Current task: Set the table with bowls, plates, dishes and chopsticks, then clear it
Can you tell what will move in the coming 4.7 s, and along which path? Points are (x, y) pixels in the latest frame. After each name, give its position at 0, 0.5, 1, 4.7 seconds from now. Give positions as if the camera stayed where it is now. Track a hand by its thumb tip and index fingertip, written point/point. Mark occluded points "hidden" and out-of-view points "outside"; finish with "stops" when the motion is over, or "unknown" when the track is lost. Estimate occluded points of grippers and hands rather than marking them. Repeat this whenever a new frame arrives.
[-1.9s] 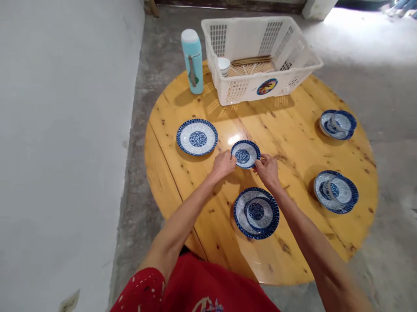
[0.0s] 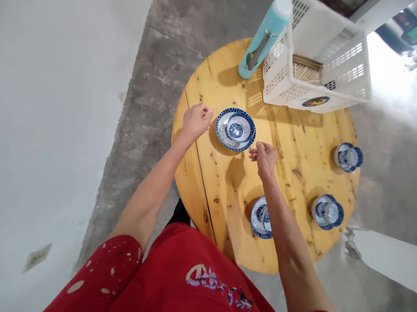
left hand: (211, 112)/(212, 119) (208, 170)/(209, 169) (230, 224)/(229, 218) (410, 126)/(402, 128)
right hand: (257, 141)/(255, 144) (225, 205)/(222, 212) (267, 261)/(260, 250) (379, 123)/(376, 124)

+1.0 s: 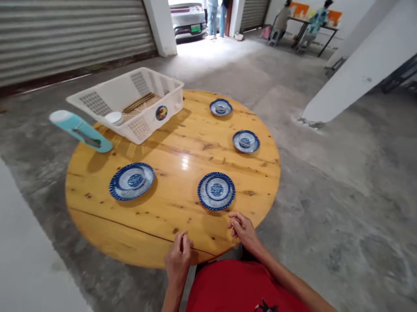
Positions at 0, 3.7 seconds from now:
left hand: (187, 238)/(188, 233) (220, 68)/(220, 71)
right hand: (231, 221)/(228, 219) (219, 76)/(220, 77)

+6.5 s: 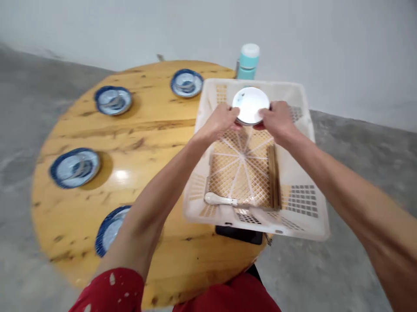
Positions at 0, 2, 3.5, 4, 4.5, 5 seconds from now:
small white dish: (251, 104) (137, 147) (143, 147) stops
left hand: (241, 106)/(241, 114) (125, 153)/(131, 158) outside outside outside outside

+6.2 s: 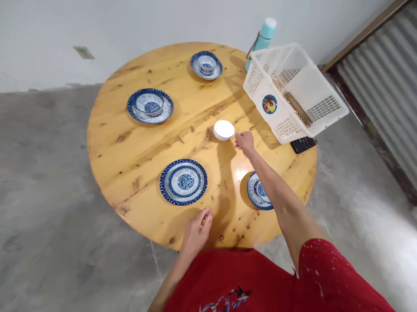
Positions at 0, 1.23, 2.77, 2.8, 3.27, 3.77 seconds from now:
small white dish: (224, 129) (275, 145) (286, 172) stops
left hand: (211, 217)/(213, 212) (227, 214)/(223, 211) (226, 220)/(224, 215) (225, 219)/(223, 215) (211, 212)/(212, 209) (202, 215)/(205, 212)
right hand: (235, 135)/(237, 140) (286, 154)/(283, 159) (288, 155)/(283, 159) (282, 152)/(278, 156) (230, 130)/(233, 130) (234, 133)/(234, 139)

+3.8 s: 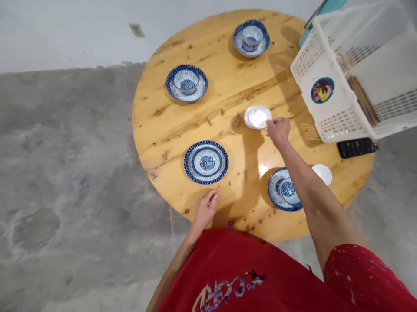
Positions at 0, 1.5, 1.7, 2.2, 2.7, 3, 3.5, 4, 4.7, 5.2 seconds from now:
small white dish: (260, 116) (238, 178) stops
left hand: (216, 195)/(219, 193) (230, 186)/(231, 191) (230, 186)/(231, 191) (228, 187)/(228, 193) (222, 191)/(223, 195) (223, 192)/(223, 196) (212, 212)/(215, 215) (137, 221)/(145, 221) (80, 185)/(88, 191) (91, 117)/(95, 129)
right hand: (267, 118)/(265, 125) (247, 181)/(246, 186) (246, 180)/(246, 185) (253, 174)/(254, 180) (265, 122)/(265, 130) (263, 122)/(262, 131) (243, 170)/(241, 175) (201, 212)/(205, 206) (144, 186)/(147, 189) (143, 134)/(141, 139)

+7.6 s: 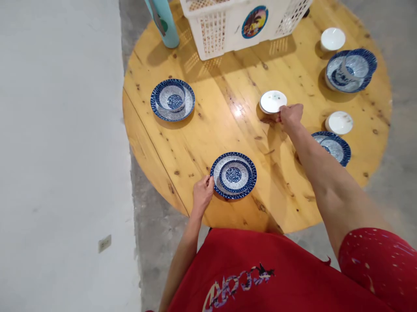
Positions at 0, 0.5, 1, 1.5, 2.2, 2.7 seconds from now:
small white dish: hidden (279, 108) (270, 174) (270, 180) (271, 178) (267, 173)

